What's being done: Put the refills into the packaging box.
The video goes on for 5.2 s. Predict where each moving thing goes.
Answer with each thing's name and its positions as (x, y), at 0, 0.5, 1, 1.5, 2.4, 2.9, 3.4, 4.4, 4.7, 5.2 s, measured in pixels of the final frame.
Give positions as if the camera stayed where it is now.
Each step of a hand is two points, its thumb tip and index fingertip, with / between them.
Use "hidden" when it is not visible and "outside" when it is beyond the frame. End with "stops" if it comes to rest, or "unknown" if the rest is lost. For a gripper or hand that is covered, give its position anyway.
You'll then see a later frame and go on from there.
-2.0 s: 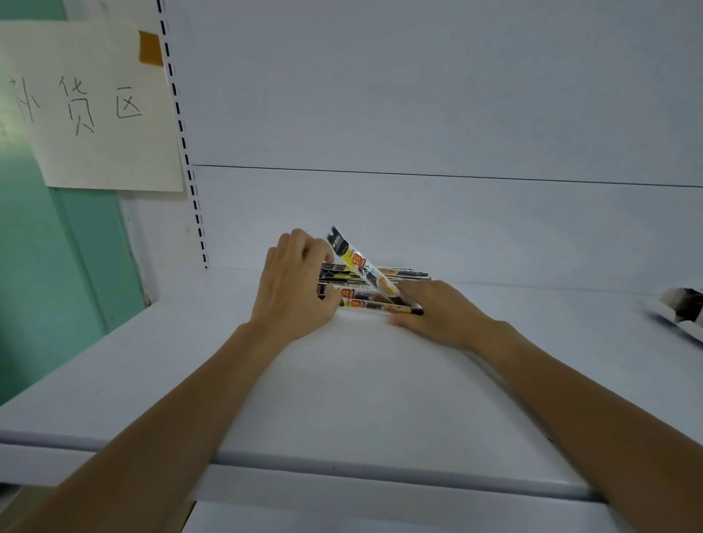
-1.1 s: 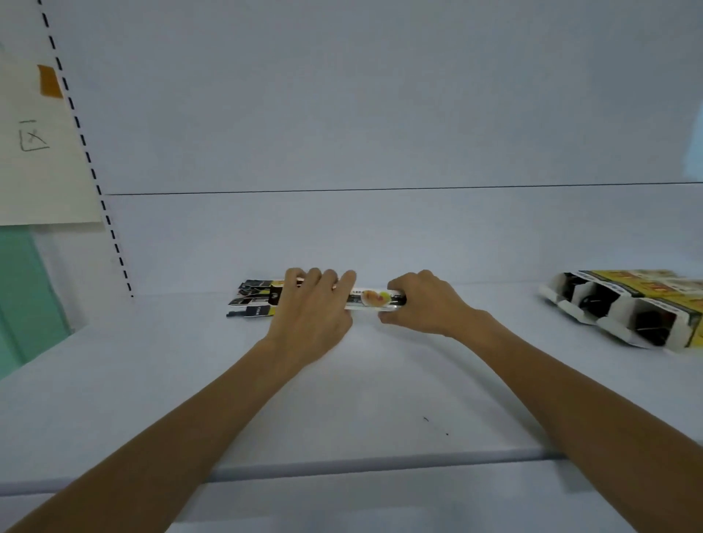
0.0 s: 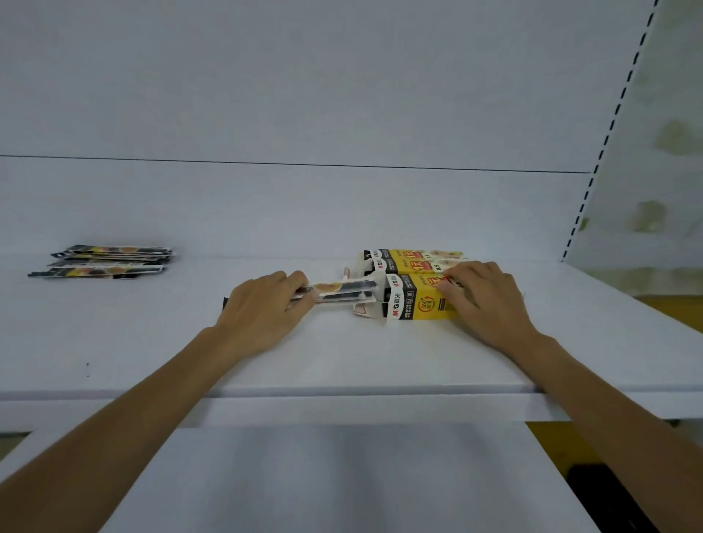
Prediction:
bunch of wrapped pen refills: (302, 293) (328, 289) (332, 288) (360, 298) hidden hidden hidden hidden hidden hidden
yellow refill packaging box: (434, 298) (437, 298) (435, 298) (431, 298) (416, 296) (416, 295) (448, 294) stops
left hand: (316, 285)/(303, 287) (338, 277)/(339, 278) (345, 272)/(325, 281) (311, 276)/(302, 266) (373, 317)/(384, 310) (373, 295)/(367, 276) (178, 307)/(183, 290) (40, 268)/(57, 259) (40, 262)/(57, 252) (38, 258)/(49, 245)
right hand: (442, 282)/(443, 278) (440, 281)/(442, 276) (441, 279)/(442, 275) (458, 269)/(461, 270) (474, 273)/(478, 276) (473, 271)/(472, 270) (252, 244)/(249, 212) (126, 254)/(137, 235) (118, 258)/(127, 249) (114, 244)/(120, 240)

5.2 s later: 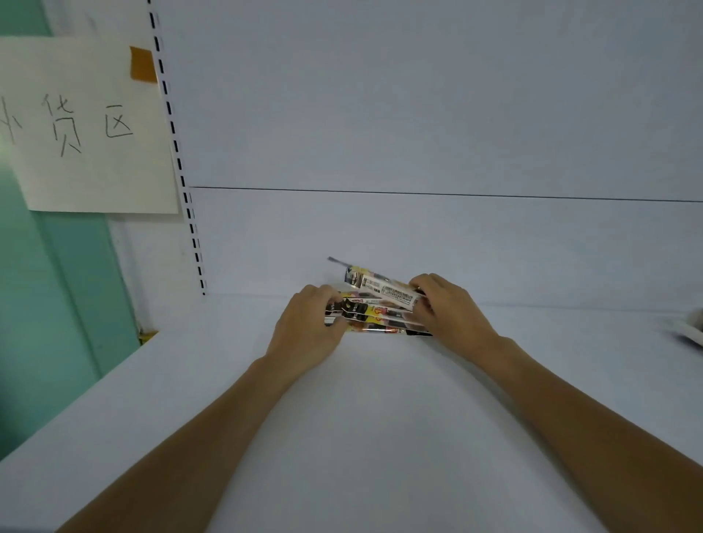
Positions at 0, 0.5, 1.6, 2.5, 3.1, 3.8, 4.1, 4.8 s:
bunch of wrapped pen refills: (376, 299) (317, 300) (411, 314) outside outside outside outside hidden
left hand: (342, 311)/(342, 294) (325, 302)/(322, 302) (435, 322)/(421, 354) outside outside outside outside outside
right hand: (416, 295)/(410, 288) (361, 317)/(370, 305) (468, 332)/(468, 332) outside outside outside outside outside

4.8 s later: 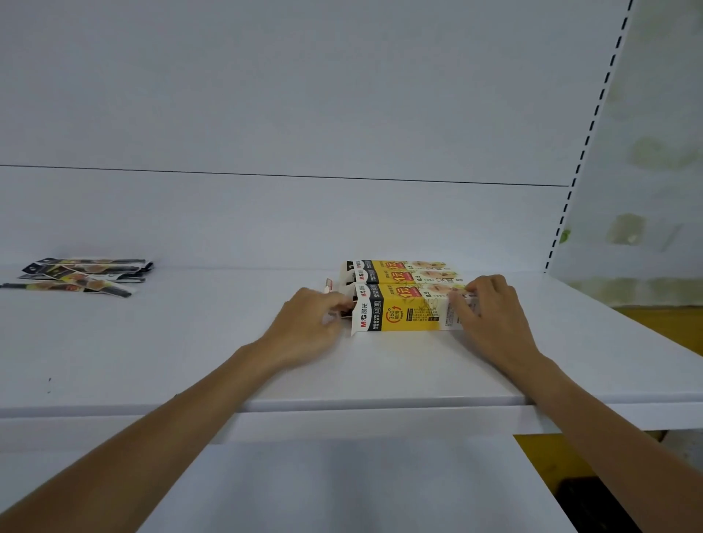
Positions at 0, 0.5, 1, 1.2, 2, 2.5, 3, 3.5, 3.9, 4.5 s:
bunch of wrapped pen refills: hidden hidden hidden hidden hidden (41, 286) (30, 257) outside outside outside
yellow refill packaging box: (405, 308) (405, 307) (409, 307) (406, 305) (393, 295) stops
left hand: (340, 320)/(357, 305) (346, 336)/(365, 321) (354, 330)/(366, 319) (352, 341)/(367, 318) outside outside outside outside outside outside/(8, 278)
right hand: (454, 294)/(468, 292) (452, 293)/(465, 291) (448, 292)/(462, 283) (441, 289)/(447, 261) (89, 279)/(98, 243) (103, 288)/(97, 282) (91, 261)/(92, 261) (10, 285)/(28, 298) (98, 271)/(99, 268) outside/(20, 306)

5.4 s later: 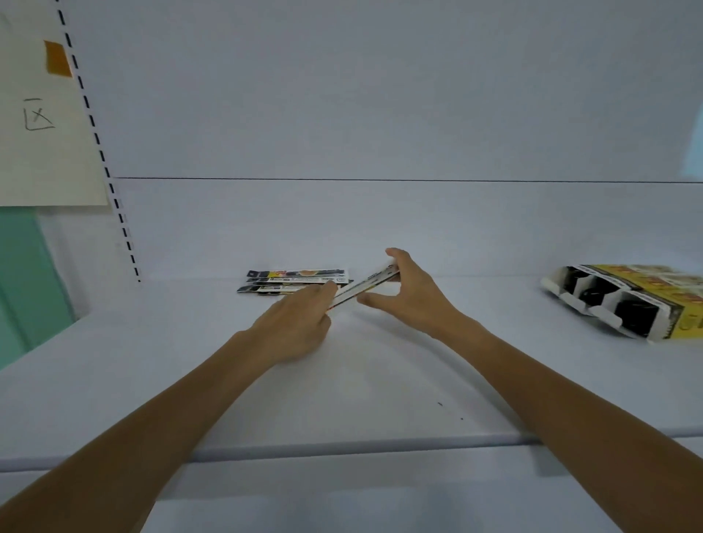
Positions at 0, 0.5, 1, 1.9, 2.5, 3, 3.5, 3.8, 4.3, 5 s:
bunch of wrapped pen refills: (343, 295) (511, 284) (591, 307) (563, 313) (614, 311) (627, 313) (628, 309) (657, 307) hidden hidden
yellow refill packaging box: (676, 315) (676, 315) (644, 313) (626, 313) (622, 312) (604, 311) (595, 309) (590, 310) (603, 311) (603, 299)
left hand: (326, 307)/(326, 307) (526, 289)/(498, 289) (601, 312)/(571, 312) (561, 319)/(546, 315) (618, 313)/(597, 302) (623, 306)/(581, 281) (634, 317)/(621, 298) (661, 328)/(645, 304) (657, 337)/(669, 328) (629, 314)/(631, 300)
right hand: (356, 294)/(381, 248) (562, 250)/(552, 235) outside outside outside outside/(699, 280) outside/(702, 282) outside/(701, 282) outside (690, 265)/(675, 240)

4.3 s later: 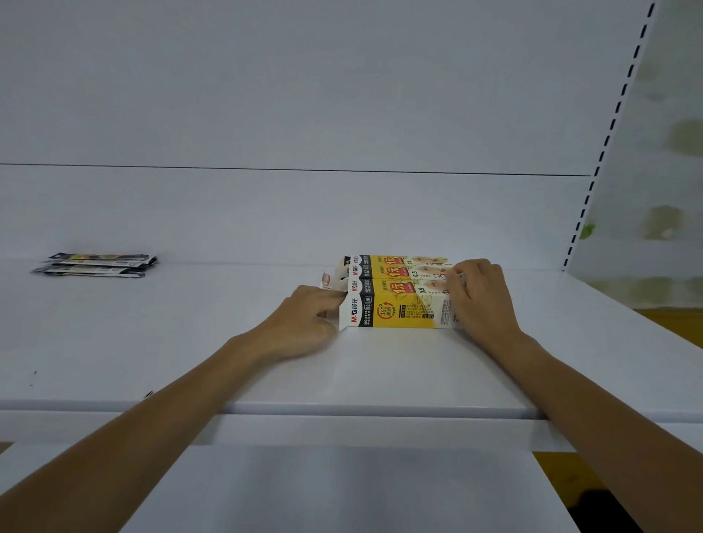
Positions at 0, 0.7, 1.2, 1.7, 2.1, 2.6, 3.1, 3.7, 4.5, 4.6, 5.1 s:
bunch of wrapped pen refills: hidden hidden hidden hidden (66, 261) (33, 294) (26, 294) (28, 295) (71, 269) (112, 273) (287, 273)
yellow refill packaging box: (398, 303) (410, 293) stops
left hand: (326, 323)/(361, 316) (297, 298)/(314, 285) (1, 325)/(21, 303) outside/(0, 273) outside/(12, 282) outside/(13, 281) outside/(3, 289) outside/(18, 283) (55, 269)/(57, 270) (95, 279)/(84, 283) (283, 280)/(273, 283)
right hand: (451, 271)/(449, 275) (391, 253)/(398, 228) (93, 242)/(89, 200) (108, 258)/(125, 250) (99, 258)/(105, 266) (64, 257)/(83, 270) (108, 252)/(110, 256) (30, 295)/(60, 284) (112, 229)/(130, 245) (142, 234)/(155, 252) (308, 235)/(317, 244)

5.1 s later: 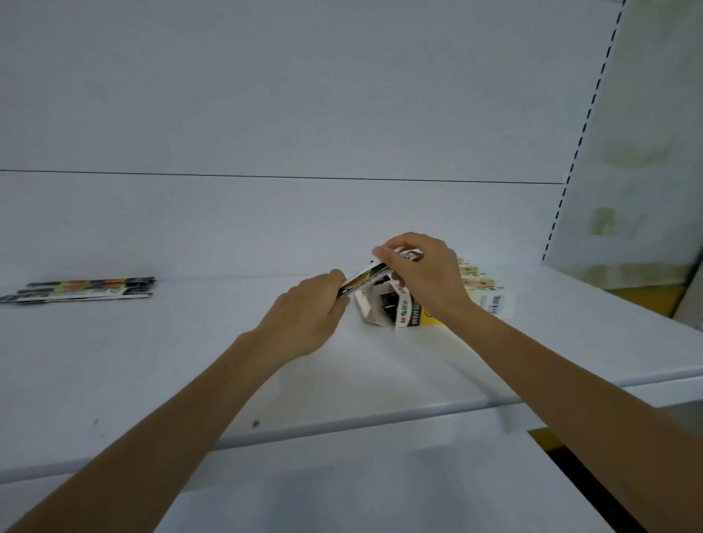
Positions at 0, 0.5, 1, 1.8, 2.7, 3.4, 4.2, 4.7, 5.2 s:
bunch of wrapped pen refills: (354, 282) (326, 301) (341, 304) (353, 312) hidden (378, 301) hidden hidden hidden
left hand: (349, 290)/(339, 294) (331, 301)/(311, 312) (339, 299)/(320, 314) (342, 306)/(353, 291) (393, 290)/(396, 287) (361, 290)/(369, 293) (395, 290)/(399, 293) (358, 301)/(365, 293) (87, 346)/(99, 331)
right hand: (375, 244)/(380, 252) (467, 268)/(462, 276) (472, 271)/(464, 278) (477, 273)/(463, 277) (477, 274)/(461, 279) (474, 274)/(468, 279) (473, 274)/(483, 262) (475, 260)/(476, 246) (175, 243)/(160, 192)

